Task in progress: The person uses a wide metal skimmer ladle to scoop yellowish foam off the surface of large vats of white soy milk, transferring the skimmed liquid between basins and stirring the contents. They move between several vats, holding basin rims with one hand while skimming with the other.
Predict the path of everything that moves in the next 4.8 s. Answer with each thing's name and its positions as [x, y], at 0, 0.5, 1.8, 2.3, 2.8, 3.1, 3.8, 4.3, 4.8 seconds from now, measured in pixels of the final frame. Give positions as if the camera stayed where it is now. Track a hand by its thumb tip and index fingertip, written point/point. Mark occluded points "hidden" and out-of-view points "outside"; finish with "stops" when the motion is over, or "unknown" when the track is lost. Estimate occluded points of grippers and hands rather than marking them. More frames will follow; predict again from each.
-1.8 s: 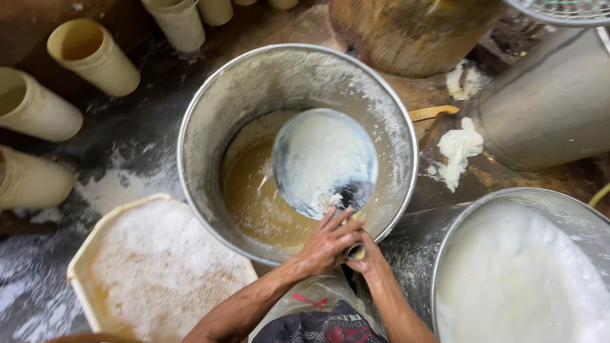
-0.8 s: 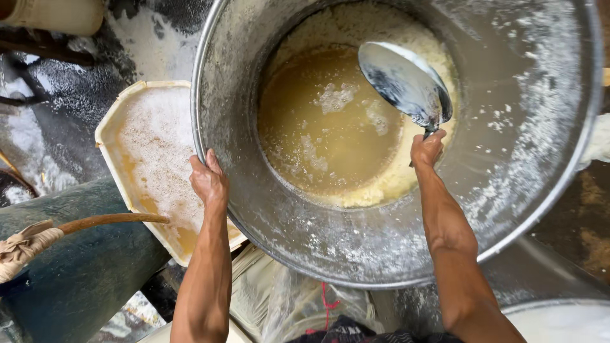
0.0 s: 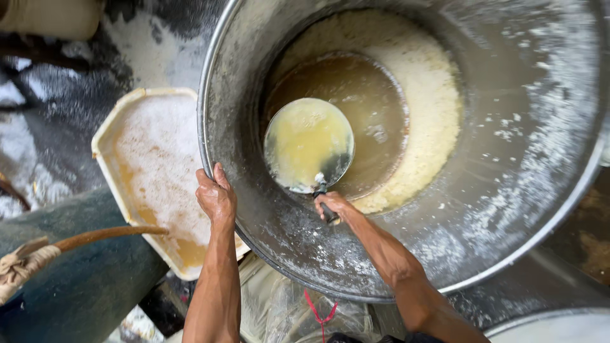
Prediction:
wide metal skimmer ladle: [310, 149] [486, 235] [359, 129] [330, 143] [492, 247] outside [426, 108] [342, 146] [374, 166]
left hand: [217, 158]/[211, 169] [227, 141]/[217, 150] [218, 160]/[214, 173] [221, 149]/[212, 160] [226, 137]/[208, 142] [226, 133]/[198, 135] [218, 148]/[211, 162] [214, 159]/[209, 172] [221, 137]/[210, 149]
right hand: [307, 195]/[308, 202] [434, 300]/[439, 318] [356, 159]/[358, 165] [321, 195]/[323, 202] [443, 315]/[440, 328] outside [430, 150]/[449, 150] [333, 183]/[336, 189] [364, 234]/[370, 251]

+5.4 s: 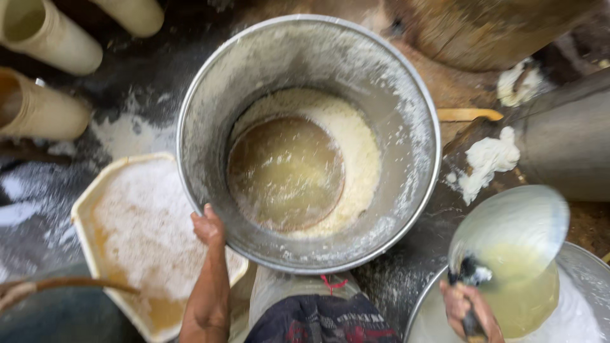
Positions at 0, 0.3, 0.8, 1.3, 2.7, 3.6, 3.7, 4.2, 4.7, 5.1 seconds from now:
wide metal skimmer ladle: [507, 238] [444, 164] [322, 143] [275, 184] [402, 142] [276, 185] [272, 187] [360, 186] [515, 232] [397, 146]
left hand: [205, 198]/[195, 209] [206, 208]/[198, 219] [206, 226]/[201, 235] [205, 225]/[202, 235] [205, 211]/[198, 220] [207, 230]/[204, 238] [206, 225]/[202, 233] [207, 207]/[199, 218] stops
right hand: [457, 282]/[441, 282] [397, 218]/[394, 225] [334, 167]/[348, 162] [274, 215]/[276, 220] [381, 199]/[381, 206] [279, 215]/[281, 219] [275, 220]/[277, 225] [360, 247]/[370, 263] [469, 282]/[452, 283] [381, 201]/[381, 208]

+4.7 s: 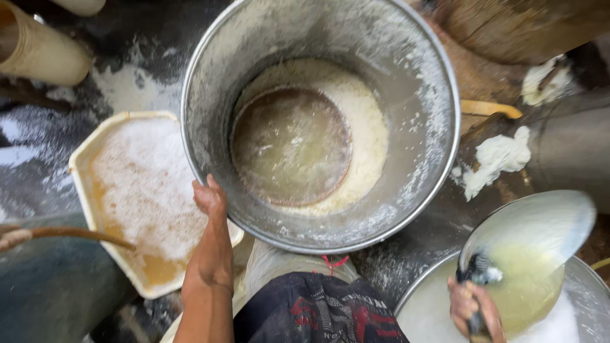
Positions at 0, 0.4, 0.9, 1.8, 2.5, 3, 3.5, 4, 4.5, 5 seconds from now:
wide metal skimmer ladle: [524, 238] [416, 132] [328, 125] [329, 161] [531, 212] [352, 107] [290, 145] [282, 161] [461, 215] [503, 199]
left hand: [210, 170]/[201, 179] [207, 174]/[200, 182] [205, 193]/[201, 203] [206, 176]/[197, 185] [206, 172]/[194, 182] [204, 181]/[198, 191] [205, 199]/[201, 207] [205, 180]/[199, 189] [208, 170]/[198, 175] [235, 149]/[226, 147]
right hand: [466, 280]/[448, 279] [390, 188]/[388, 195] [333, 149]/[344, 149] [329, 217]/[332, 230] [459, 248]/[445, 246] [361, 142]/[374, 141] [297, 171]/[298, 174] [289, 204]/[293, 214] [432, 274]/[420, 277] [450, 227]/[436, 223]

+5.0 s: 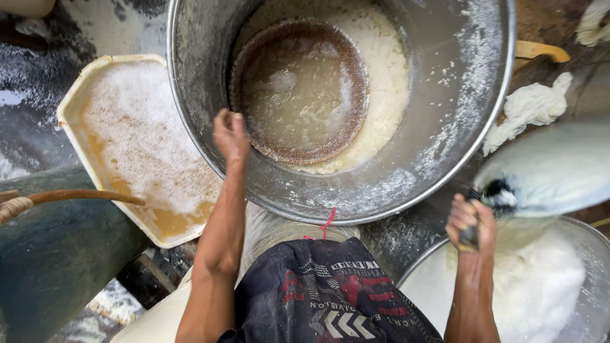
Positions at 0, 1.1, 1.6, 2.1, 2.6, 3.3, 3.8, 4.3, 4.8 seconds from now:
wide metal skimmer ladle: [545, 173] [304, 95] [312, 110] [487, 106] [581, 161] [531, 210] [457, 128] [357, 227] [484, 304]
round woven strainer basket: [299, 92] [300, 101] [296, 97] [310, 67] [349, 50] [353, 87] [334, 102] stops
left hand: [236, 106]/[226, 102] [280, 149]/[277, 157] [286, 151]/[286, 156] [302, 88]/[294, 93] [347, 76]/[335, 80] [340, 123]/[335, 127] [336, 167]/[333, 143] [269, 297]/[271, 291] [288, 327]/[290, 327]
right hand: [475, 198]/[459, 193] [314, 116]/[320, 119] [314, 156]/[313, 163] [444, 168]/[428, 172] [492, 205]/[471, 198] [454, 254]/[439, 247] [407, 210]/[395, 206] [386, 269]/[381, 261] outside

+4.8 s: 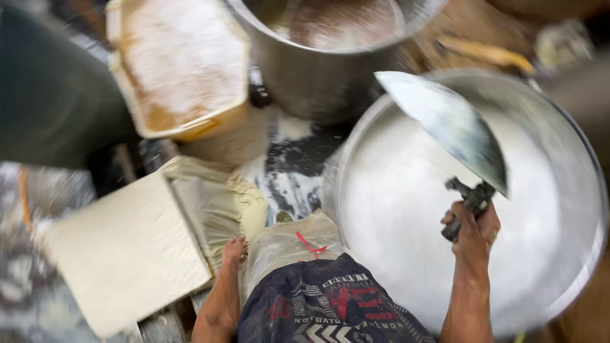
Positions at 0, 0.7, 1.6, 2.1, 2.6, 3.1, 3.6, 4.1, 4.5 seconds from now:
wide metal skimmer ladle: [446, 131] [510, 199] [400, 174] [453, 202] [508, 186] [442, 170] [406, 207] [471, 203] [510, 192]
left hand: [248, 226]/[250, 230] [302, 295]/[296, 291] [369, 318]/[367, 316] [421, 297]/[379, 297] [409, 299]/[374, 306] [421, 317]/[385, 322] [425, 315]/[391, 326] [430, 308]/[394, 321] [427, 307]/[393, 316]
right hand: [458, 204]/[467, 201] [505, 236]/[507, 240] [417, 188]/[427, 174] [471, 219]/[480, 199] [514, 207]/[513, 208] [454, 189]/[459, 193] [422, 208]/[424, 185] [488, 212]/[494, 190] [530, 211]/[531, 214]

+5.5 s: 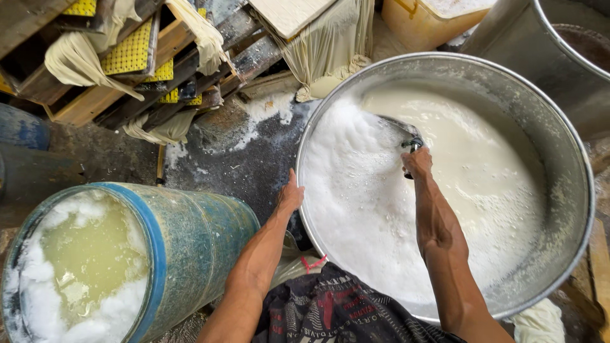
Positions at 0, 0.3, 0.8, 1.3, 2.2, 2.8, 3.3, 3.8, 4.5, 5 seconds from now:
wide metal skimmer ladle: [400, 131] [408, 163] [453, 239] [446, 194] [398, 151] [450, 227] [446, 212] [427, 119] [435, 191] [451, 250]
right hand: [401, 149]/[412, 152] [411, 182]/[429, 180] [448, 265]/[453, 269] [425, 221]/[425, 225] [407, 169]/[425, 164] [446, 249]/[460, 256] [427, 241]/[425, 242] [428, 147]/[423, 152] [437, 212]/[449, 208] [435, 279]/[434, 282]

